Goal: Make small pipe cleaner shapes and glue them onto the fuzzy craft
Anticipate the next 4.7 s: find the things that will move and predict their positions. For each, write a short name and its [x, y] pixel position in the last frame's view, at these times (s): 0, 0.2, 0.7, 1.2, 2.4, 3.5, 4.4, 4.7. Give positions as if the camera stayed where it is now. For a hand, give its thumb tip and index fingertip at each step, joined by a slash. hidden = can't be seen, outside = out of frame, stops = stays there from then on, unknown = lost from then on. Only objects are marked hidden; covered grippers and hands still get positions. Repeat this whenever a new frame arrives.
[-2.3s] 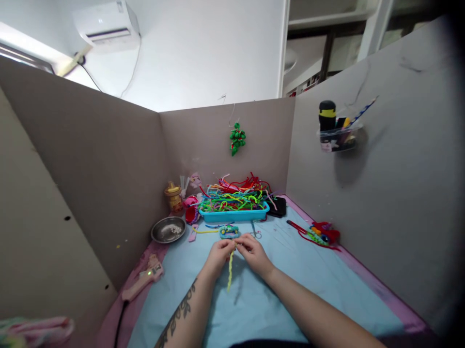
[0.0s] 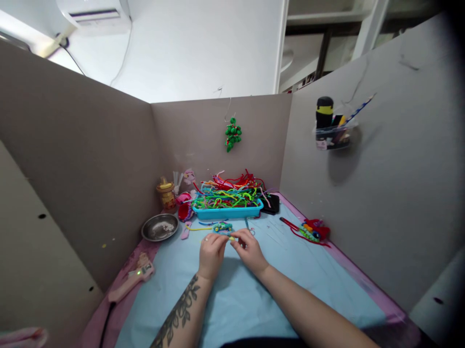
small metal scissors: [248, 226] [248, 226] [248, 226] [248, 226] [248, 226] [248, 228] [253, 236] [261, 236]
left hand: [227, 242]/[231, 240] [228, 243]/[233, 242] [227, 241]/[231, 239] [232, 244]/[236, 245] [233, 243]/[232, 251] [223, 241]/[225, 244] [221, 240]/[224, 238] [223, 242]/[227, 240]
right hand: [233, 241]/[230, 237] [233, 242]/[229, 240] [235, 237]/[233, 238] [234, 238]/[234, 236] [234, 241]/[231, 242] [254, 229]/[252, 231] [262, 236]/[262, 235] [239, 233]/[236, 227]

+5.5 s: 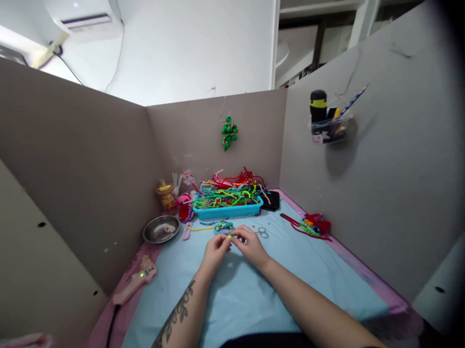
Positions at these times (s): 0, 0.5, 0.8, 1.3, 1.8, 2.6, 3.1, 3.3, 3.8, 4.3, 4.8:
pale yellow pipe cleaner: [230, 238] [228, 238] [228, 239] [228, 237] [220, 232] [221, 234] [225, 235] [227, 236] [230, 239] [231, 241] [215, 229]
small metal scissors: [261, 233] [261, 233] [261, 233] [261, 233] [253, 233] [257, 234] [251, 224] [238, 229] [238, 234] [238, 230] [234, 248]
left hand: [231, 239]/[230, 244] [228, 240]/[230, 242] [228, 240]/[230, 243] [227, 237]/[230, 240] [219, 231]/[223, 237] [221, 235]/[220, 232] [223, 236]/[222, 237] [225, 239]/[224, 239] [229, 240]/[227, 242] [231, 243]/[231, 239] [215, 232]/[216, 235]
right hand: [232, 239]/[230, 237] [229, 239]/[229, 240] [229, 239]/[229, 241] [229, 238]/[229, 238] [263, 232]/[259, 232] [266, 237]/[266, 235] [250, 228]/[253, 230] [233, 236]/[236, 233] [231, 238]/[237, 233] [234, 238]/[240, 233] [232, 258]/[238, 255]

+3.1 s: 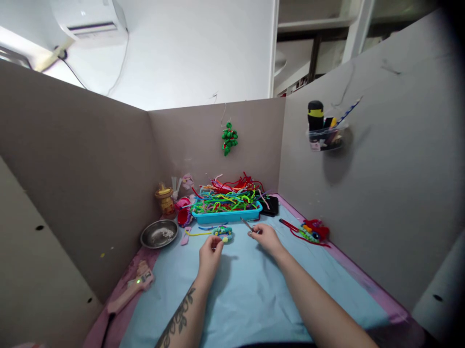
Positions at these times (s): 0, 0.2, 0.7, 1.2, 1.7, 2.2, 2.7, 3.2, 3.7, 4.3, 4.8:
pale yellow pipe cleaner: [225, 240] [227, 241] [230, 244] [231, 246] [215, 234] [225, 236] [225, 239] [211, 243] [212, 244] [212, 242] [209, 241]
small metal scissors: [251, 229] [238, 234] [238, 239] [238, 235] [233, 254] [234, 254] [234, 256] [221, 258] [221, 261] [222, 260] [252, 226]
left hand: [223, 241]/[222, 242] [225, 244]/[223, 244] [228, 245]/[226, 248] [231, 249]/[231, 244] [215, 237]/[215, 240] [222, 242]/[224, 240] [220, 242]/[224, 243] [206, 246]/[209, 248] [207, 247]/[209, 248] stops
right hand: [250, 233]/[253, 236] [233, 241]/[236, 238] [231, 243]/[237, 238] [234, 243]/[240, 238] [231, 264]/[238, 260] [231, 265]/[238, 264] [231, 265]/[239, 266] [220, 269]/[227, 275] [221, 273]/[226, 278] [220, 273]/[228, 280] [247, 232]/[250, 240]

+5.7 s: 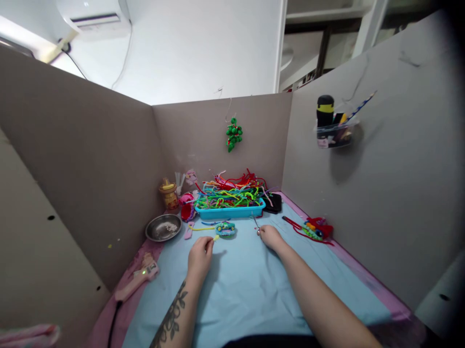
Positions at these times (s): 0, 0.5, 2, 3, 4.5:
pale yellow pipe cleaner: [216, 238] [225, 243] stops
left hand: [212, 242]/[215, 242] [220, 245]/[222, 248] [224, 249]/[226, 253] stops
right hand: [260, 232]/[259, 237] [256, 231]/[255, 229] [229, 244]/[229, 247] [229, 247]/[228, 252] [230, 245]/[226, 245]

